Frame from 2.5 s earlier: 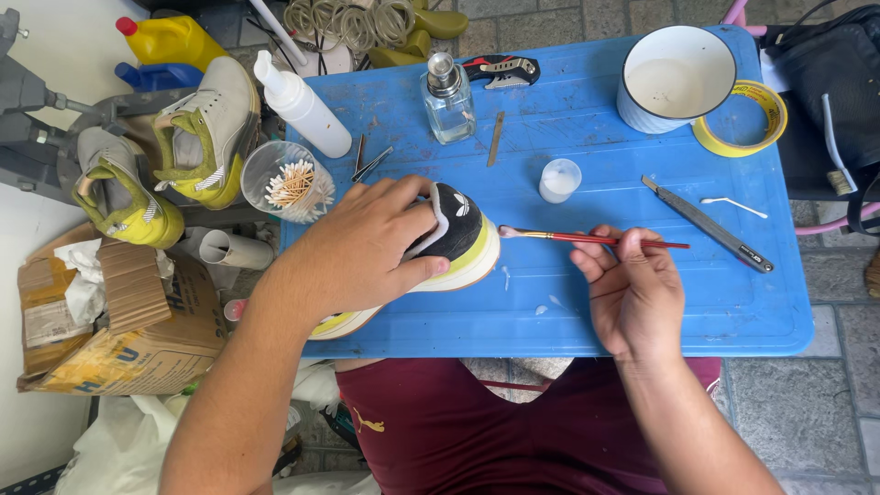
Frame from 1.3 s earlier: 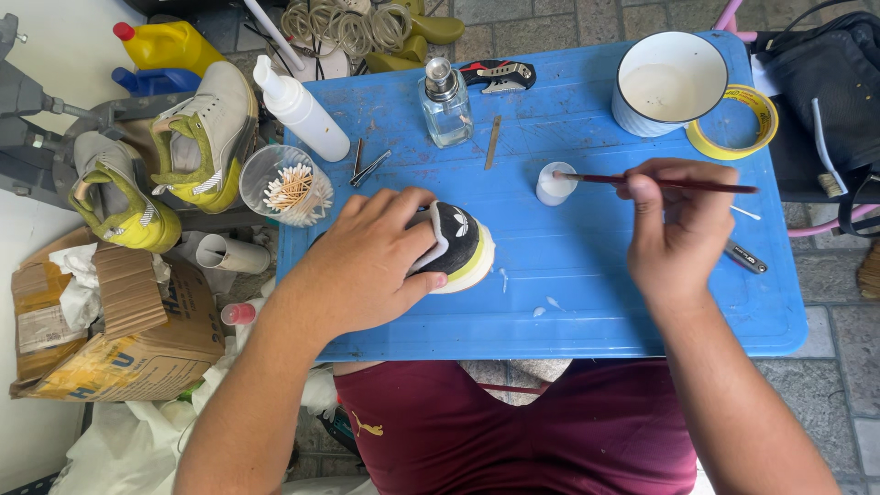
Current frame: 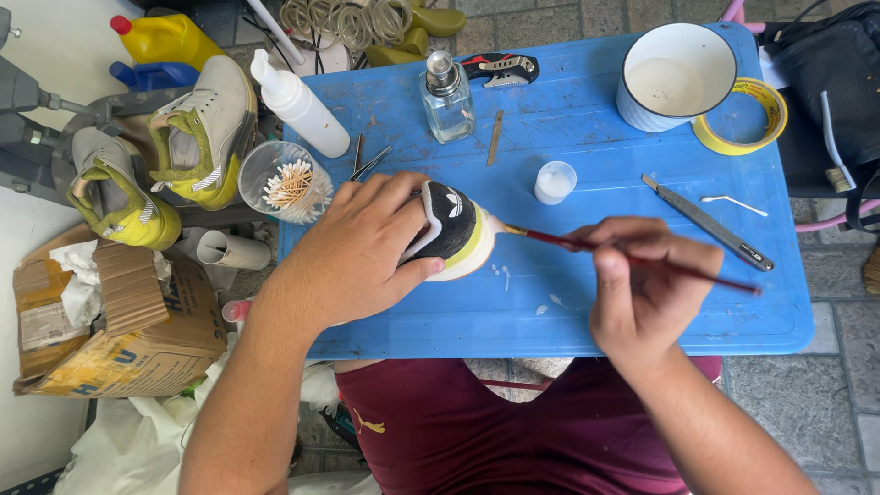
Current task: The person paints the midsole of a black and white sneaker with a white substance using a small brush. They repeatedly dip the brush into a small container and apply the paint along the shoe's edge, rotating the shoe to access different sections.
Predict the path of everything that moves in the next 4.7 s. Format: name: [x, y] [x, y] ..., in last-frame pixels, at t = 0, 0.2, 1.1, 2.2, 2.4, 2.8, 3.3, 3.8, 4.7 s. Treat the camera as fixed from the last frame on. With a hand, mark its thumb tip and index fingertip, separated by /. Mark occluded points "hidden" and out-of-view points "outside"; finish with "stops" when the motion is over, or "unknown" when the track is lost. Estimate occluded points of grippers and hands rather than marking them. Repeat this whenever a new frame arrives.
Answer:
black sneaker with white stripes and yellow tape: [443, 241] [441, 239] [437, 233] [391, 276] [391, 279] [404, 274] [374, 266] [369, 251] [383, 261]
red-handled paintbrush: [619, 256] [592, 295] [588, 289] [634, 242] [678, 222] [623, 194] [665, 210] [582, 231] [612, 248]
left hand: [436, 270]/[427, 214] [435, 268]/[432, 210] [434, 255]/[424, 205] [427, 246]/[418, 197] [427, 252]/[412, 200] [436, 257]/[425, 217] [422, 237]/[406, 217] [411, 219]/[397, 201] [423, 239]/[407, 213]
right hand: [605, 252]/[648, 249] [565, 305]/[614, 295] [597, 313]/[640, 310] [650, 243]/[672, 242] [666, 218]/[703, 221] [595, 185]/[629, 186] [685, 203]/[698, 210] [614, 231]/[614, 228] [631, 248]/[643, 244]

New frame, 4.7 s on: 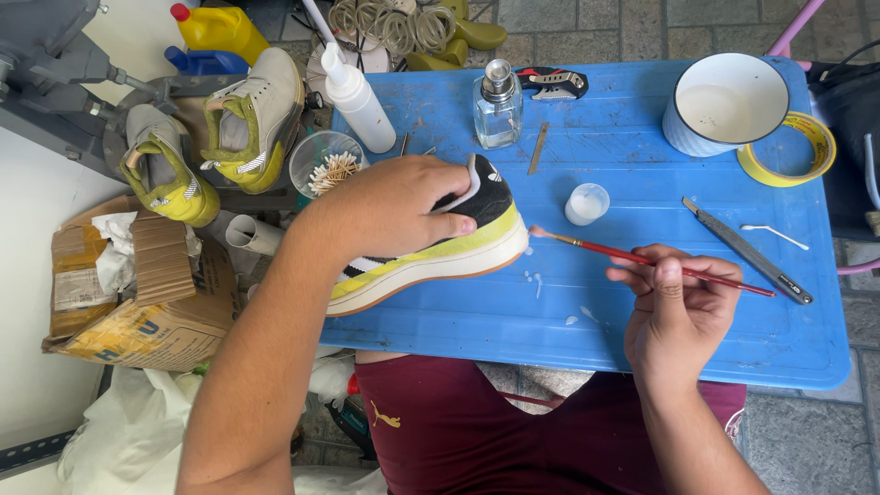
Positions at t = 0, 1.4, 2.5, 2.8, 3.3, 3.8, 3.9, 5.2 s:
black sneaker with white stripes and yellow tape: [429, 249] [455, 235] [428, 252] [425, 253] [429, 244] [432, 247] [432, 247] [434, 257]
red-handled paintbrush: [650, 263] [685, 200] [623, 235] [636, 228] [685, 224] [686, 199] [706, 202] [635, 219]
left hand: [471, 231]/[457, 205] [462, 290]/[451, 222] [438, 230]/[423, 201] [434, 233]/[421, 204] [435, 225]/[420, 189] [437, 226]/[422, 192] [435, 225]/[421, 192] [428, 224]/[425, 197]
right hand: [671, 263]/[683, 261] [674, 185]/[694, 194] [640, 238]/[657, 235] [656, 232]/[672, 232] [666, 217]/[701, 221] [680, 182]/[697, 194] [706, 190]/[723, 199] [662, 224]/[668, 223]

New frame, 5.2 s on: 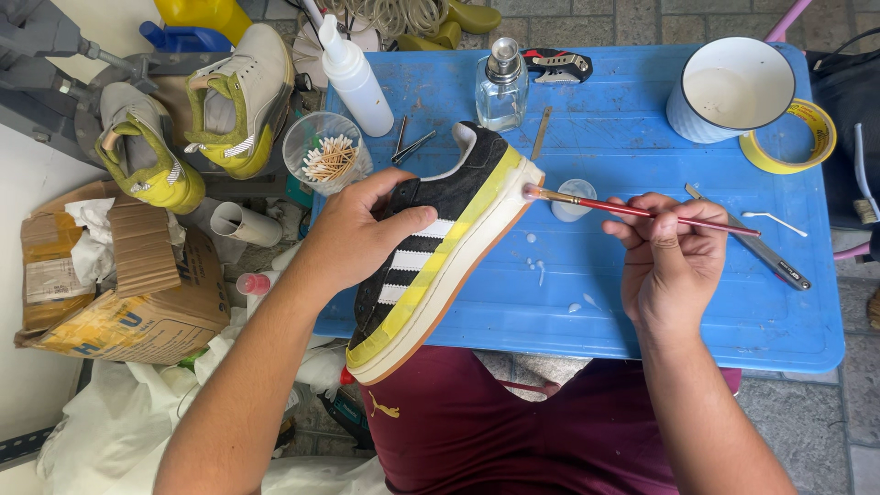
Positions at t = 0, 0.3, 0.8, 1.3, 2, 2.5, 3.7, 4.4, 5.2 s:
red-handled paintbrush: [641, 212] [640, 201] [644, 201] [644, 200] [653, 195] [644, 196] [707, 211] [681, 194] [635, 192]
left hand: [431, 217]/[427, 189] [432, 218]/[427, 191] [431, 218]/[427, 191] [429, 217]/[429, 195] [427, 216]/[425, 193] [429, 219]/[425, 192] [415, 218]/[412, 182] [431, 234]/[434, 193] [439, 238]/[440, 196]
right hand: [668, 216]/[674, 216] [670, 206]/[677, 200] [676, 203]/[679, 201] [673, 205]/[679, 200] [680, 198]/[687, 199] [674, 198]/[681, 193] [699, 207]/[728, 205] [674, 177]/[686, 190] [650, 179]/[658, 185]

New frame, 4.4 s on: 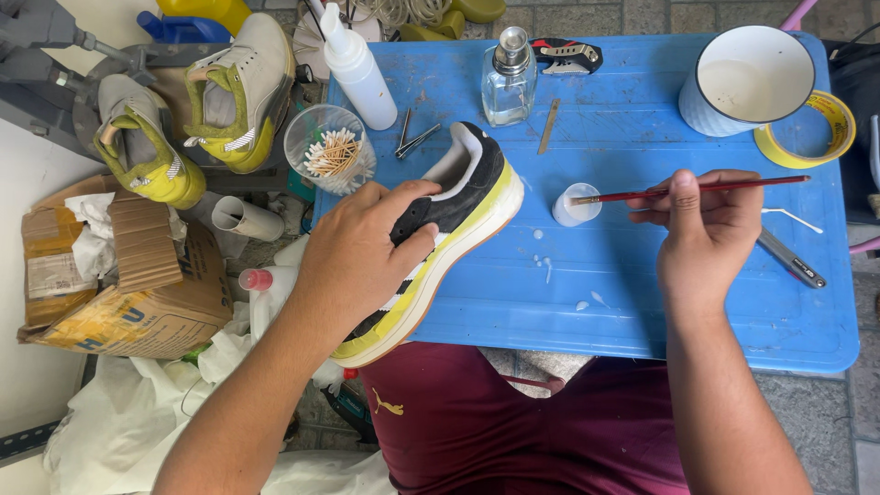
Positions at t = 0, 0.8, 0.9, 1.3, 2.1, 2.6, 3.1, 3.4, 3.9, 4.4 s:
black sneaker with white stripes and yellow tape: [437, 237] [440, 239] [439, 240] [430, 242] [431, 252] [431, 256] [439, 233] [444, 226] [440, 231] [431, 242]
red-handled paintbrush: [690, 190] [643, 187] [643, 191] [622, 224] [626, 219] [616, 231] [706, 238] [657, 220] [702, 200] [682, 209]
left hand: [433, 231]/[436, 189] [441, 236]/[442, 192] [441, 235]/[442, 191] [432, 217]/[430, 179] [426, 220]/[425, 182] [430, 224]/[431, 178] [437, 248]/[437, 202] [449, 249]/[452, 200] [463, 267]/[438, 205] [463, 287]/[416, 254]
right hand: [683, 172]/[695, 185] [658, 174]/[666, 180] [659, 179]/[667, 185] [636, 224]/[653, 220] [647, 222]/[655, 219] [634, 236]/[647, 229] [684, 231]/[717, 232] [624, 219]/[658, 209] [680, 187]/[697, 192] [662, 198]/[664, 214]

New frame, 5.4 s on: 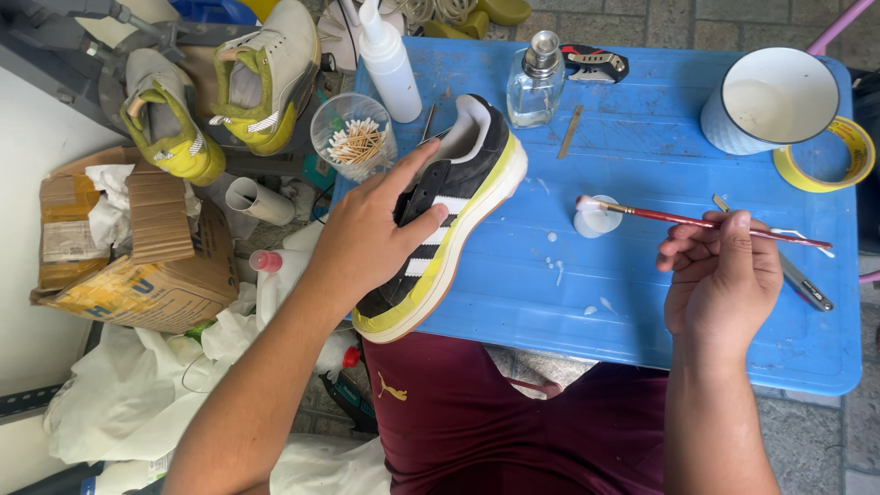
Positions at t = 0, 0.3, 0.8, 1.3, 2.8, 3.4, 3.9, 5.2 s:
red-handled paintbrush: [704, 224] [615, 219] [596, 233] [695, 250] [687, 224] [613, 240] [609, 245] [620, 227]
left hand: [445, 210]/[435, 135] [438, 203]/[434, 145] [436, 205]/[434, 140] [444, 212]/[446, 144] [446, 219]/[454, 157] stops
right hand: [748, 213]/[711, 226] [646, 218]/[621, 216] [614, 239]/[598, 225] [704, 247]/[686, 242] [722, 211]/[695, 228] [624, 238]/[609, 235] [616, 245]/[606, 235] [632, 223]/[617, 226]

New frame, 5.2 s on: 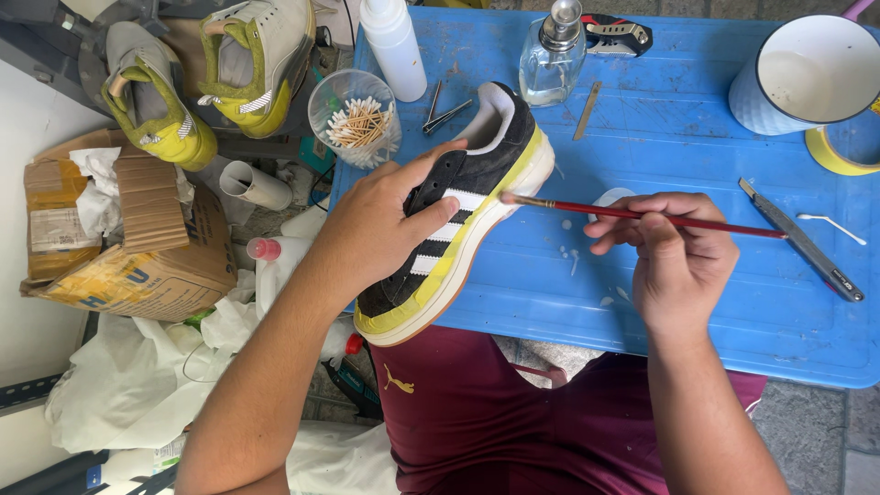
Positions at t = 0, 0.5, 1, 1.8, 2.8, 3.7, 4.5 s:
red-handled paintbrush: [643, 216] [680, 204] [667, 209] [685, 200] [761, 218] [754, 189] [607, 242]
right hand: [656, 212]/[640, 215] [688, 198]/[672, 201] [674, 205]/[661, 206] [698, 194]/[684, 200] [758, 200]/[750, 218] [762, 177]/[748, 195] [620, 238]/[607, 235]

